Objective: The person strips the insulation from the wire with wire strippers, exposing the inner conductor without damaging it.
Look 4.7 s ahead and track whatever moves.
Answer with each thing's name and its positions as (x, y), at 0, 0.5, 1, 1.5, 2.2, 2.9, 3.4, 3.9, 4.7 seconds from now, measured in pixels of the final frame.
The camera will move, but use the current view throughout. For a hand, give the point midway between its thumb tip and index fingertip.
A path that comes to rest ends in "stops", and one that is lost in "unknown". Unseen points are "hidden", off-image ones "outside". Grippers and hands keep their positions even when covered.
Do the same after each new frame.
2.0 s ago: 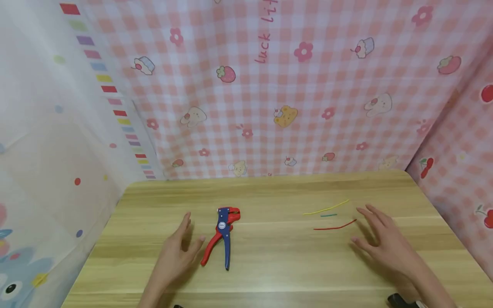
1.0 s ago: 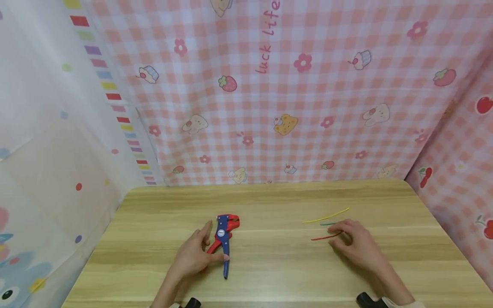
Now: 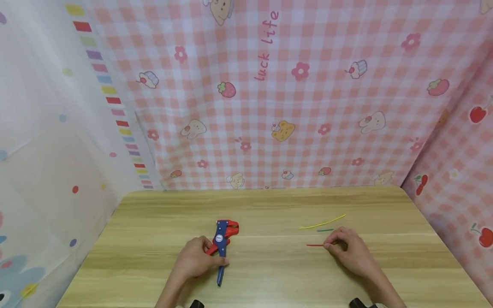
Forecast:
red and blue wire stripper: (220, 240) (221, 238) (224, 236) (226, 237) (236, 240) (243, 237) (247, 242) (249, 245) (250, 247)
red wire: (327, 245) (326, 245) (325, 245) (323, 242) (315, 240) (303, 229) (294, 230) (295, 229) (286, 232)
left hand: (221, 251) (223, 253) (228, 248) (231, 239) (242, 240) (255, 247) (259, 251) (259, 254) (259, 256)
right hand: (320, 241) (319, 241) (320, 241) (318, 239) (309, 236) (297, 226) (288, 229) (289, 228) (282, 230)

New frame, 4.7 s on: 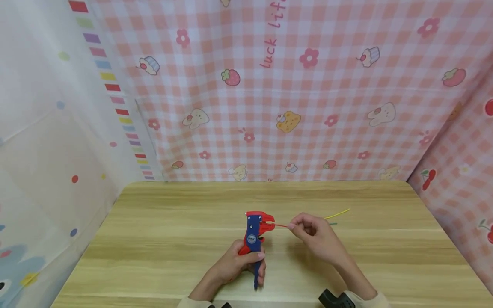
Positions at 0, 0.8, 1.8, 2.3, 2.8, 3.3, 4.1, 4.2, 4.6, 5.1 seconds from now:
red and blue wire stripper: (253, 240) (254, 241) (254, 242) (255, 242) (255, 241) (256, 241) (253, 238) (252, 237) (246, 231) (246, 231)
red wire: (290, 226) (288, 226) (289, 228) (290, 228) (290, 226) (291, 227) (292, 225) (299, 222) (306, 219) (318, 215)
left hand: (262, 250) (263, 251) (266, 257) (267, 256) (267, 255) (267, 255) (264, 252) (266, 250) (261, 239) (260, 238)
right hand: (286, 224) (284, 224) (285, 226) (285, 227) (285, 225) (286, 224) (289, 223) (292, 221) (298, 218) (310, 215)

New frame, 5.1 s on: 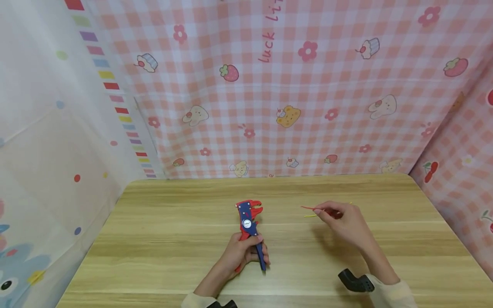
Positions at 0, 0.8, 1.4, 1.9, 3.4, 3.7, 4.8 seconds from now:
red wire: (320, 210) (326, 210) (328, 214) (336, 224) (338, 226) (337, 226) (333, 231)
right hand: (311, 210) (317, 209) (319, 212) (327, 225) (329, 224) (329, 223) (319, 197)

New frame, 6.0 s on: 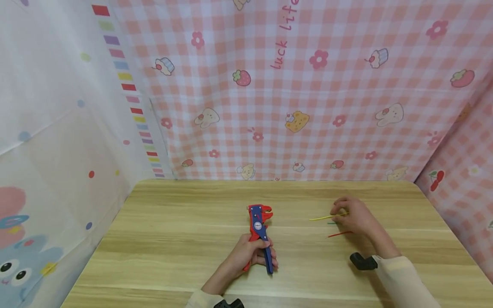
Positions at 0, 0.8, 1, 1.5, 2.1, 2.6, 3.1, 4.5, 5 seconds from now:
red and blue wire stripper: (258, 229) (258, 229) (258, 229) (258, 229) (260, 232) (266, 235) (270, 239) stops
yellow wire: (334, 216) (332, 211) (331, 213) (324, 216) (319, 218) (316, 218) (312, 220) (307, 226) (307, 226)
left hand: (270, 240) (270, 239) (271, 239) (271, 240) (273, 242) (279, 246) (283, 251) stops
right hand: (326, 214) (327, 210) (325, 211) (318, 213) (314, 217) (310, 217) (306, 220) (302, 226) (302, 226)

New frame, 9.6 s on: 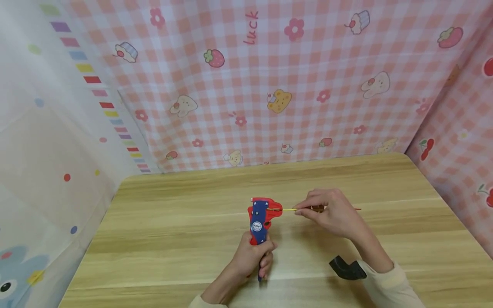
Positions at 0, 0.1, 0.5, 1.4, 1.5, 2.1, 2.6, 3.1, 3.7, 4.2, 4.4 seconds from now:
red and blue wire stripper: (257, 228) (257, 228) (257, 228) (248, 218) (246, 218) (247, 216) (249, 228) (243, 221) (237, 212) (230, 209) (229, 208)
yellow wire: (297, 209) (297, 209) (298, 208) (317, 199) (317, 199) (317, 198) (322, 198) (329, 199) (337, 209) (343, 222) (345, 226)
left hand: (271, 242) (271, 242) (270, 239) (262, 227) (261, 226) (259, 212) (254, 210) (246, 202) (238, 197) stops
right hand: (292, 210) (292, 210) (295, 207) (310, 201) (310, 201) (310, 200) (314, 199) (319, 199) (328, 207) (334, 220) (335, 224)

